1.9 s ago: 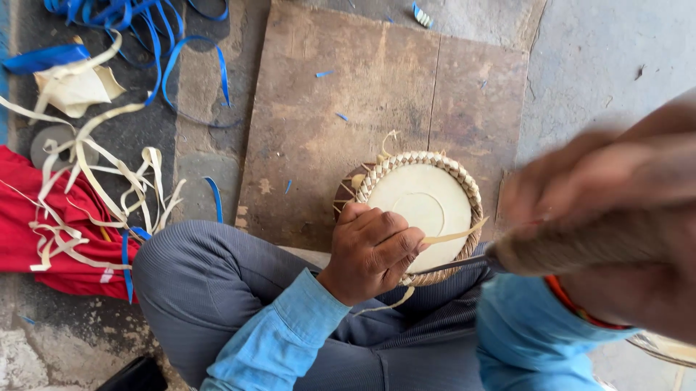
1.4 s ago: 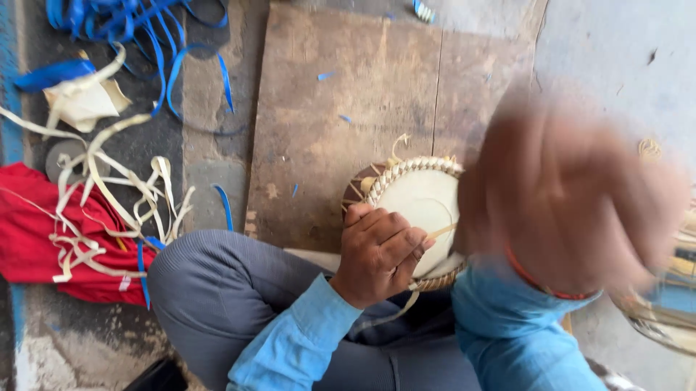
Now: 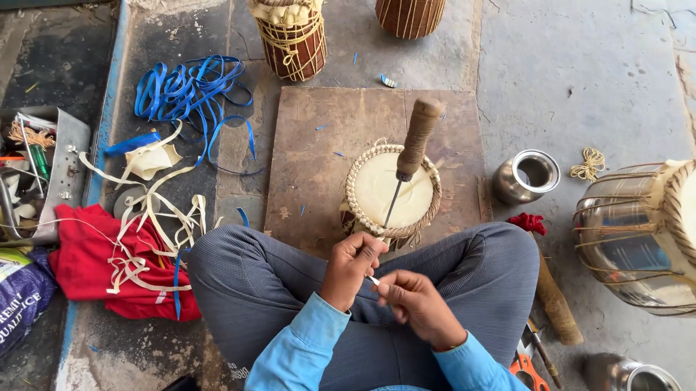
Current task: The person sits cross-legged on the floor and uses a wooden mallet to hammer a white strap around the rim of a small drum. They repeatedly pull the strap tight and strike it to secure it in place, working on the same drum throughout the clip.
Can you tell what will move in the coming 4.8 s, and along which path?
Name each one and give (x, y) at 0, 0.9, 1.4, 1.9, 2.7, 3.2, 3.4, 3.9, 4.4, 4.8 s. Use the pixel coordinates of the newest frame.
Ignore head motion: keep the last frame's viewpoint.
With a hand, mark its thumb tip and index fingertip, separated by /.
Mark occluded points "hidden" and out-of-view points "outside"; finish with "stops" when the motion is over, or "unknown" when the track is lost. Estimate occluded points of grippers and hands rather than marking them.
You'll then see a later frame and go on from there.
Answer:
small drum with braided rim: (393, 193) (393, 193) (393, 193) (393, 193) (392, 198) (382, 184) (380, 177) (403, 191) (400, 191) (403, 183)
long awl with wooden handle: (412, 152) (412, 152) (412, 152) (412, 152) (422, 154) (408, 133) (395, 121) (412, 287) (393, 296) (393, 296)
white rawhide strap: (372, 279) (379, 254) (379, 252) (379, 251) (395, 237) (395, 237) (395, 237) (395, 237) (395, 237) (404, 219)
left hand: (378, 243)/(384, 251) (371, 245)/(372, 245) (366, 246)/(367, 242) (371, 247)/(372, 241) (379, 240)/(369, 230) (384, 236)/(405, 223) (382, 231)/(405, 217) (400, 241)/(408, 225) (396, 235)/(398, 217) (397, 230)/(396, 220)
right hand: (384, 284)/(379, 291) (401, 268)/(406, 266) (395, 278)/(398, 272) (395, 268)/(396, 259) (421, 117)/(416, 98) (397, 117)/(401, 85) (395, 98)/(390, 69) (397, 319)/(379, 306) (400, 282)/(392, 279) (408, 218)/(413, 219)

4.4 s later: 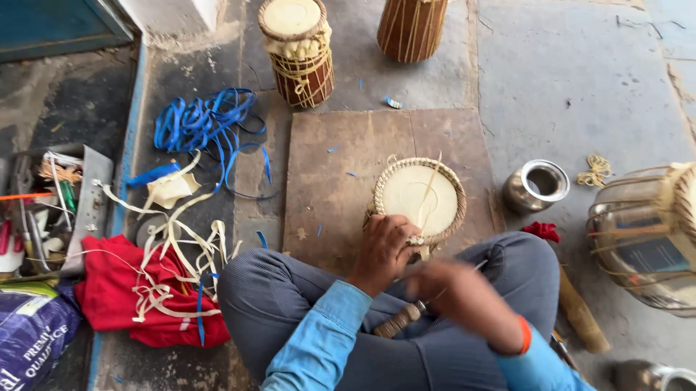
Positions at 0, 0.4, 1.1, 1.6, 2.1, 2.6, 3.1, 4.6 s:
small drum with braided rim: (419, 204) (420, 196) (422, 199) (424, 201) (425, 205) (428, 204) (433, 204) (436, 209)
long awl with wooden handle: (413, 312) (413, 312) (413, 312) (413, 312) (445, 304) (550, 219) (513, 230) (537, 211)
white rawhide strap: (423, 251) (426, 232) (434, 223) (426, 240) (422, 225) (427, 225) stops
left hand: (417, 248)/(419, 230) (417, 243)/(417, 232) (431, 249)/(416, 236) (432, 253)/(414, 239) (438, 233)/(425, 223) (437, 212)/(427, 207) (441, 215)/(429, 208) (446, 213)/(435, 205)
right hand: (425, 295)/(416, 292) (428, 230)/(434, 231) (422, 226)/(430, 222) (520, 177)/(512, 185) (432, 318)/(424, 300) (607, 193)/(587, 193) (569, 225)/(561, 223) (629, 179)/(605, 162)

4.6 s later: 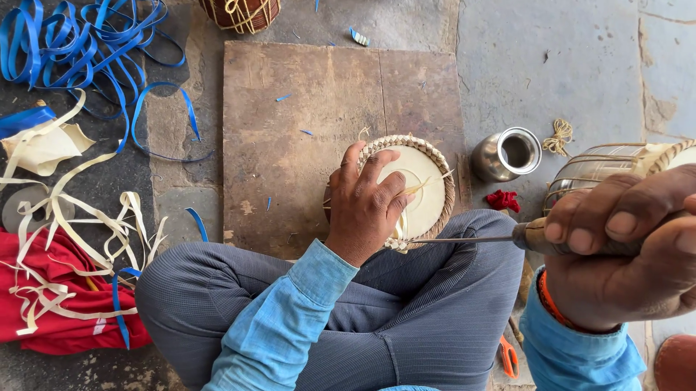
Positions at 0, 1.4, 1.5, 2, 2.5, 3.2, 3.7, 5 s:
long awl with wooden handle: (538, 237) (550, 297) (540, 285) (520, 328) (491, 353) (490, 345) (455, 350) (456, 336)
left hand: (411, 197)/(400, 187) (401, 202)/(395, 194) (399, 198)/(394, 193) (401, 196)/(393, 192) (396, 198)/(393, 192) (397, 193)/(394, 189) (393, 196)/(395, 190) (407, 212)/(408, 214)
right hand: (692, 247)/(664, 214) (590, 314)/(556, 287) (587, 314)/(548, 282) (564, 361)/(533, 324) (521, 368)/(505, 330) (515, 389)/(493, 343) (465, 388)/(462, 347) (466, 320)/(442, 294)

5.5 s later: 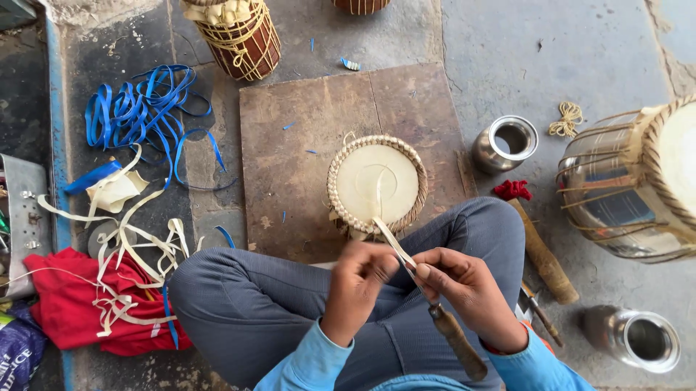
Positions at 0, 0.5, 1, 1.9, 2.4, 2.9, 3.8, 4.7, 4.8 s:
small drum with braided rim: (376, 187) (376, 187) (375, 183) (351, 176) (373, 188) (371, 185) (380, 188) (384, 201) (383, 203)
long awl with wooden handle: (438, 315) (430, 314) (429, 306) (498, 337) (344, 318) (358, 301) stops
white rawhide strap: (394, 241) (362, 205) (360, 203) (343, 194) (368, 223) (367, 219) (390, 251) (385, 254) (385, 255)
left hand: (396, 263)/(393, 257) (356, 206)/(346, 218) (358, 204)/(349, 212) (346, 199)/(341, 200) (362, 233)/(358, 226) (365, 233)/(364, 224) (404, 195)/(385, 191) (402, 196)/(394, 195) (398, 196)/(391, 196)
right hand: (421, 268)/(409, 268) (424, 293)/(428, 283) (410, 319)/(414, 289) (494, 329)/(483, 298) (356, 317)/(336, 312) (376, 240)/(386, 237) (388, 243)/(380, 258) (392, 256)/(382, 273) (398, 256)/(389, 273)

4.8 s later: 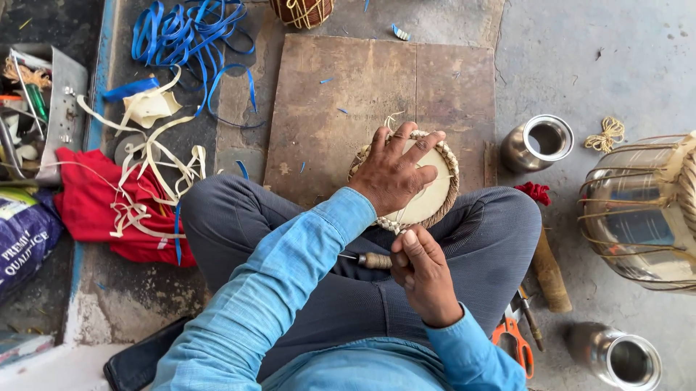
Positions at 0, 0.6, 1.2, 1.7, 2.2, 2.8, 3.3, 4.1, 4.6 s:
small drum with braided rim: (407, 181) (405, 164) (401, 153) (396, 152) (398, 150) (398, 152) (401, 157) (396, 152) (394, 150)
long awl with wooden handle: (367, 260) (367, 260) (446, 274) (511, 163) (491, 153) (460, 176) (507, 269) (511, 256) (460, 303)
left hand: (423, 177)/(416, 177) (419, 160)/(417, 150) (387, 186)/(387, 175) (398, 214)/(391, 193) (401, 211)/(394, 193) (400, 214)/(395, 191) (406, 216)/(403, 198) (400, 211)/(397, 197) (400, 209)/(393, 192)
right hand: (412, 235)/(399, 249) (435, 253)/(415, 260) (463, 305)/(442, 276) (637, 187)/(607, 164) (644, 170)/(590, 155) (515, 231)/(499, 184) (568, 332)/(524, 282) (546, 307)/(522, 264) (465, 345)/(471, 304)

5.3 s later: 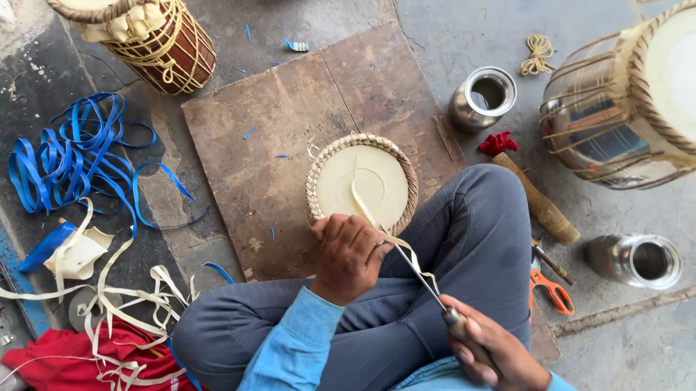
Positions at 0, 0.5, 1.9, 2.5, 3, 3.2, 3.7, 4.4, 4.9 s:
small drum with braided rim: (361, 189) (356, 191) (346, 191) (343, 190) (356, 191) (379, 197) (351, 191) (350, 181) (359, 199)
long awl with wooden handle: (451, 318) (441, 319) (422, 315) (420, 316) (451, 291) (468, 301) (388, 309) (367, 313) (367, 313)
white rawhide strap: (414, 264) (414, 264) (386, 253) (387, 252) (417, 259) (434, 277) (387, 259) (381, 247) (379, 269)
left hand: (392, 244)/(379, 240) (384, 215)/(377, 207) (344, 225)/(336, 230) (358, 222)/(351, 227) (384, 232)/(376, 231) (401, 244)/(394, 240) (357, 235)/(359, 227) (336, 156)/(298, 130) (344, 164)/(329, 146)
right hand: (477, 319)/(442, 301) (445, 257)/(431, 240) (408, 318)/(391, 292) (407, 311)/(389, 301) (449, 321)/(437, 294) (477, 323)/(468, 302) (393, 316)/(379, 309) (383, 237)/(377, 239) (399, 272)/(394, 285)

